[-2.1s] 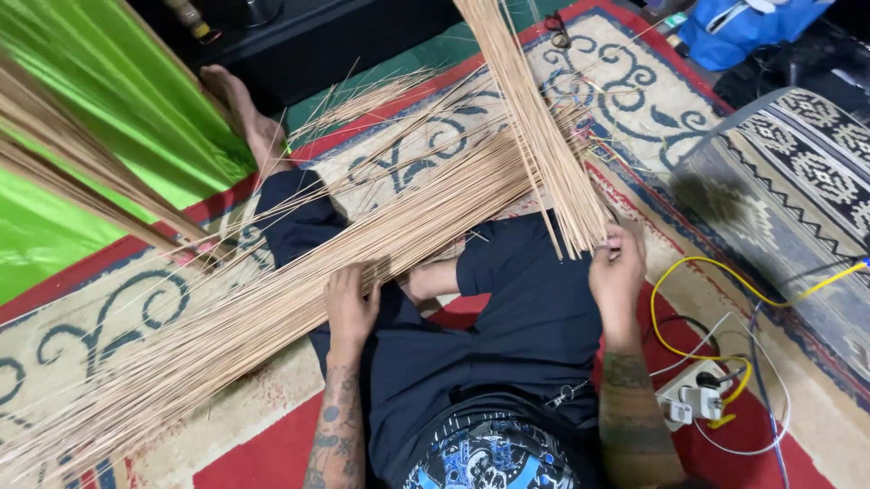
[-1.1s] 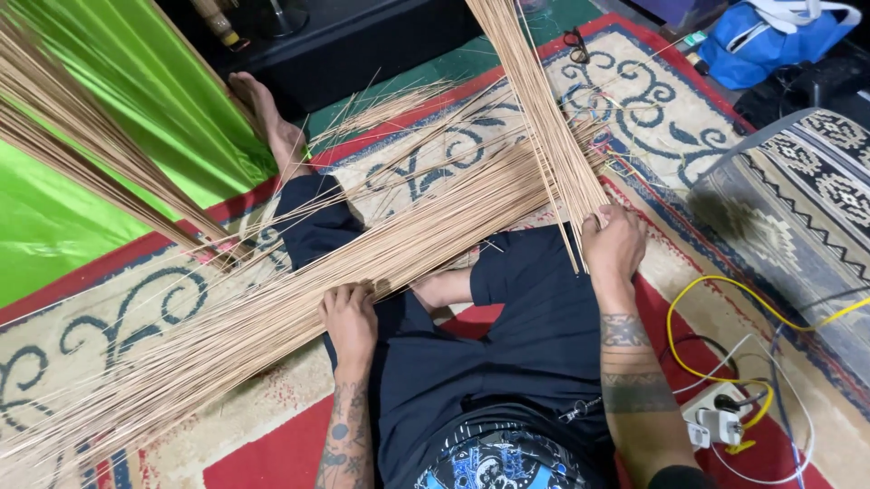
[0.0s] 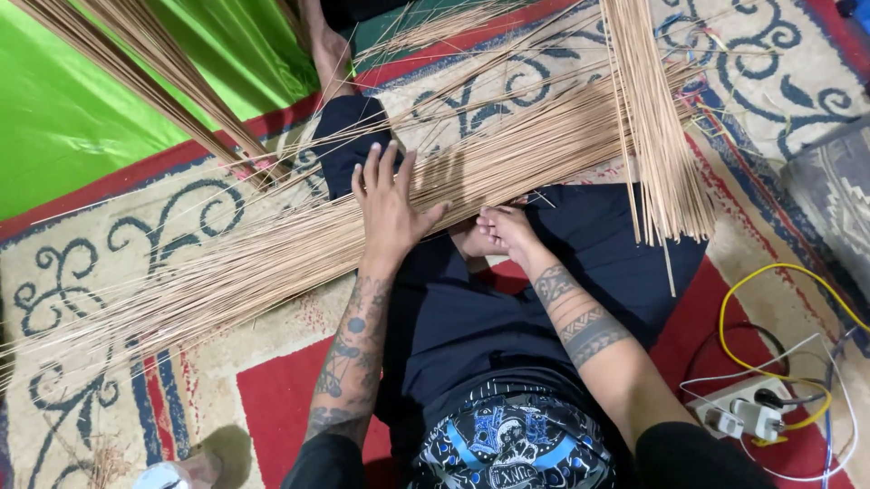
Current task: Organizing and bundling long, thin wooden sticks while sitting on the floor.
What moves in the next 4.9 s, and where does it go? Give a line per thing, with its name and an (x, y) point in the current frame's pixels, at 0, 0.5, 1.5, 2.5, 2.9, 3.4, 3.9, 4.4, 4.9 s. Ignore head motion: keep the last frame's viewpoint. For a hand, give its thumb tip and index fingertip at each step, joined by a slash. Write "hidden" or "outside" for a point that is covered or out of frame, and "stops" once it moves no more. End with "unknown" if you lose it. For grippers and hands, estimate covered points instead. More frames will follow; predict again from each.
single thin wooden stick: hidden (418, 237) (404, 237) (580, 7) (632, 24) hidden hidden hidden hidden
left hand: (446, 206)/(415, 156) (449, 231)/(452, 230) (371, 237)/(386, 233) (455, 227)/(443, 209) (437, 226)/(445, 224) (437, 227)/(436, 225) (357, 227)/(358, 225) (429, 251)/(431, 243) (371, 239)/(365, 233)
right hand: (484, 209)/(482, 212) (473, 213)/(471, 214) (453, 211)/(440, 215) (549, 192)/(542, 176) (623, 201)/(621, 191) (665, 215)/(688, 190) (679, 214)/(696, 198) (525, 268)/(523, 231) outside/(867, 271)

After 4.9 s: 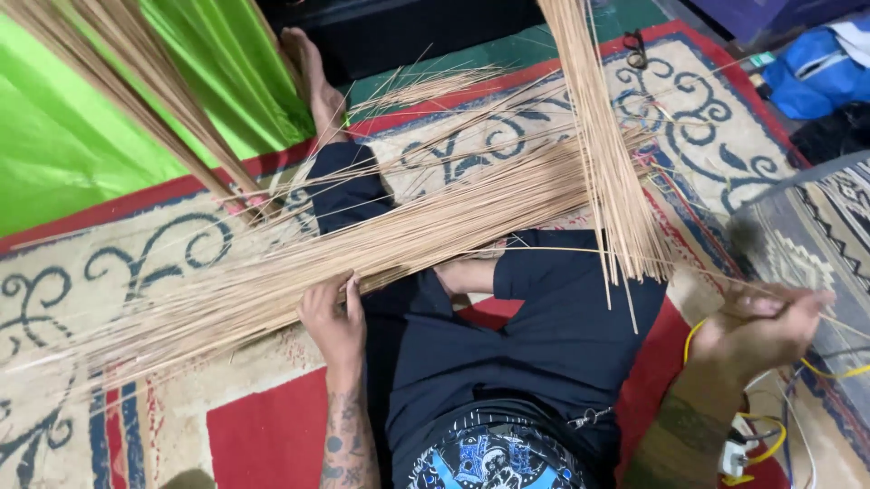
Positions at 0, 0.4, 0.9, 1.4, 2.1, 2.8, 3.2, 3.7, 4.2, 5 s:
single thin wooden stick: (598, 253) (692, 269) (667, 262) (526, 295) (536, 253) (479, 309) (556, 279) (608, 262) (510, 300) (545, 236)
left hand: (358, 280)/(352, 274) (347, 278)/(354, 270) (339, 285)/(356, 286) (426, 286)/(433, 280) (332, 280)/(343, 273) (380, 280)/(389, 264) (309, 288)/(338, 295) (440, 279)/(443, 254) (330, 270)/(334, 262) (297, 270)/(307, 257)
right hand: (835, 301)/(792, 314) (767, 287)/(731, 276) (716, 266)/(703, 256) (567, 295)/(545, 298) (633, 269)/(613, 265) (533, 307)/(517, 307) (664, 278)/(649, 285) (640, 274)/(619, 266) (569, 298)/(554, 282) (620, 295)/(608, 290)

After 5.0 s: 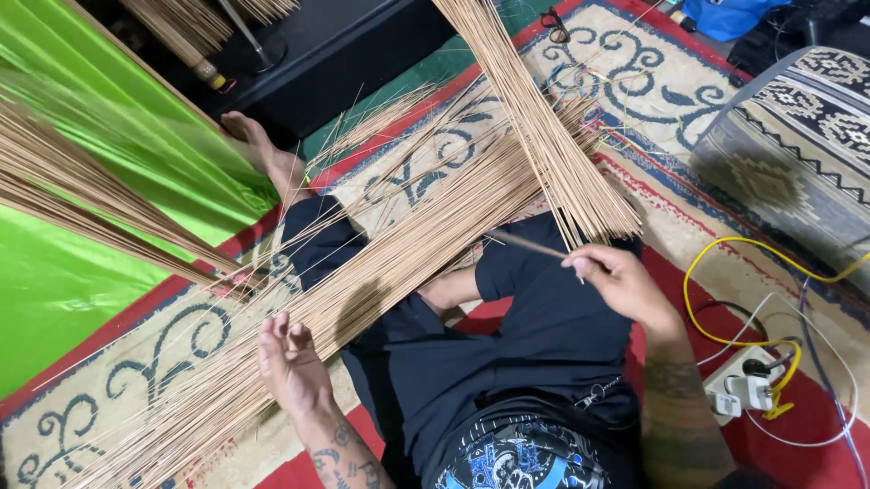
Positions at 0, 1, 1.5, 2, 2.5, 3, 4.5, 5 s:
single thin wooden stick: hidden hidden hidden hidden hidden hidden (489, 285) (592, 256)
left hand: (260, 337)/(269, 322) (390, 301)/(390, 292) (391, 295)/(384, 287) (399, 281)/(397, 276) (387, 294)/(385, 292) (366, 291)/(367, 288) (451, 295)/(463, 287) (453, 303)/(448, 301)
right hand: (575, 266)/(564, 265) (615, 225)/(613, 212) (576, 212)/(575, 196) (465, 291)/(459, 284) (464, 303)/(457, 295) (464, 299)/(457, 292) (491, 286)/(487, 286) (770, 218)/(762, 209)

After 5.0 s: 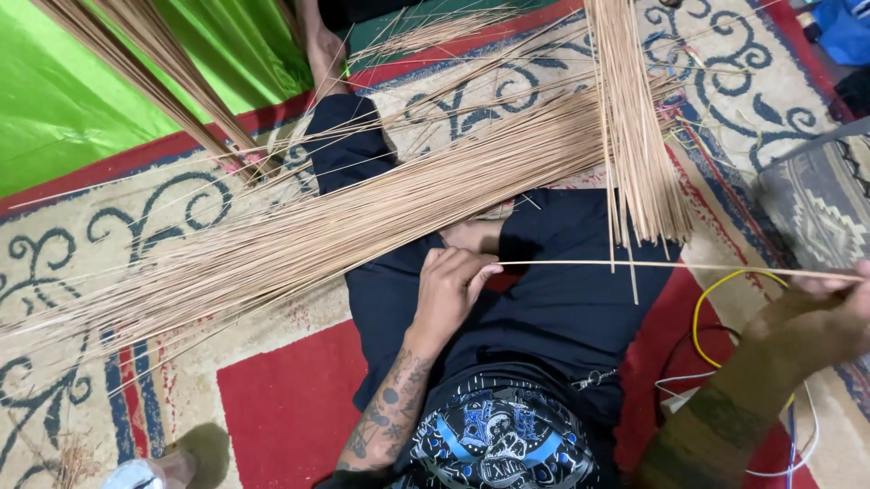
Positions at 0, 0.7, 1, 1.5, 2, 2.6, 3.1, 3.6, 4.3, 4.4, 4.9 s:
single thin wooden stick: (666, 265) (642, 253) (629, 279) (612, 267) (536, 248) (466, 242) (442, 240) (370, 251) (383, 229) stops
left hand: (499, 269)/(493, 264) (436, 255)/(440, 243) (492, 280)/(502, 263) (478, 271)/(489, 260) (356, 244)/(362, 234) (323, 239)/(334, 238) (340, 239)/(358, 236) (259, 260)/(287, 255) (295, 246)/(291, 247) stops
right hand: outside (630, 254)/(615, 250) (539, 279)/(527, 276) (532, 276)/(520, 271) (588, 246)/(567, 239) (579, 245)/(566, 236) (615, 231)/(601, 222) (626, 232)/(637, 205) (602, 245)/(600, 242) (606, 245)/(604, 240) (609, 238)/(608, 236)

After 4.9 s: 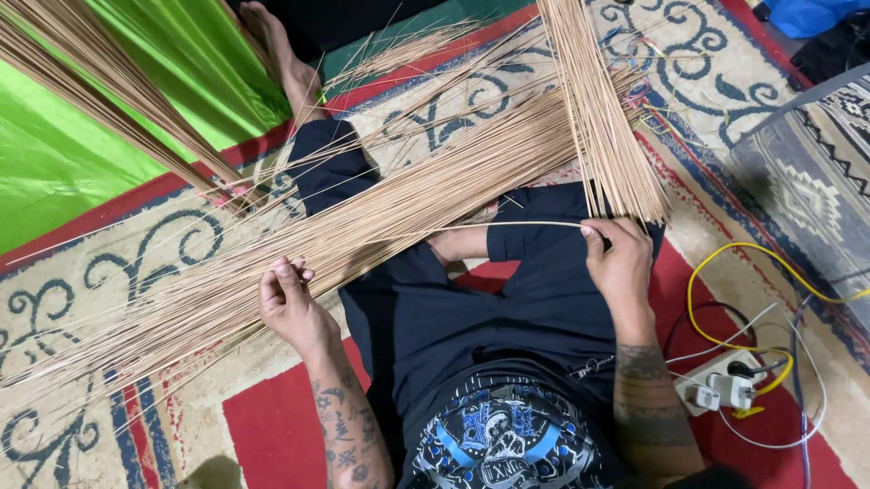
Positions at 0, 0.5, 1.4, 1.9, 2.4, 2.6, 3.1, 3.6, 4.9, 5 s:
single thin wooden stick: (367, 242) (430, 263) (401, 250) (394, 239) (388, 198) (426, 132) hidden hidden hidden hidden
left hand: (279, 265)/(284, 263) (431, 262)/(434, 260) (373, 255)/(374, 248) (428, 249)/(435, 247) (416, 210)/(412, 202) (455, 225)/(451, 203) (426, 228)/(420, 218) (412, 239)/(405, 230) (413, 242)/(408, 236) (413, 243)/(408, 237)
right hand: (585, 228)/(584, 227) (504, 265)/(494, 265) (641, 224)/(639, 200) (507, 289)/(498, 278) (642, 294)/(629, 295) (697, 279)/(692, 282) (633, 219)/(633, 214) (620, 182)/(622, 182) (596, 176)/(638, 155) (598, 173)/(634, 160)

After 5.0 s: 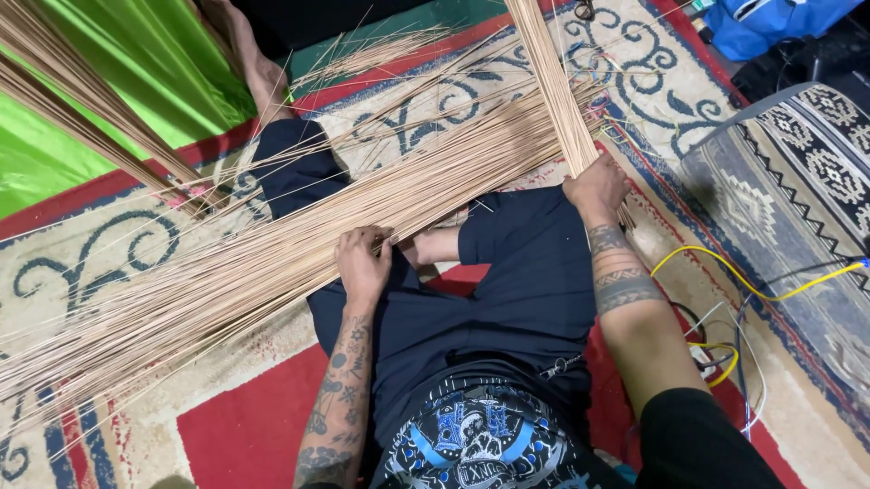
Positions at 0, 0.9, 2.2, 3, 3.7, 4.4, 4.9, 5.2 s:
small bundle of thin wooden sticks: (556, 88) (465, 127) (438, 101) (430, 101) (430, 114) (412, 102) (420, 113) (429, 109)
pair of thin wooden sticks: hidden (534, 82) (524, 91) (560, 104) hidden hidden hidden hidden
left hand: (391, 243)/(386, 236) (458, 216)/(454, 207) (480, 199)/(464, 196) (482, 200)/(468, 199) (490, 212)/(472, 207) (482, 156)/(473, 158) (486, 157)/(483, 163) (509, 172)/(506, 176)
right hand: (569, 175)/(602, 163) (461, 245)/(471, 231) (561, 161)/(578, 148) (563, 143)/(560, 136) (483, 241)/(471, 251) (492, 269)/(499, 242) (560, 302)/(559, 260) (535, 278)/(526, 237)

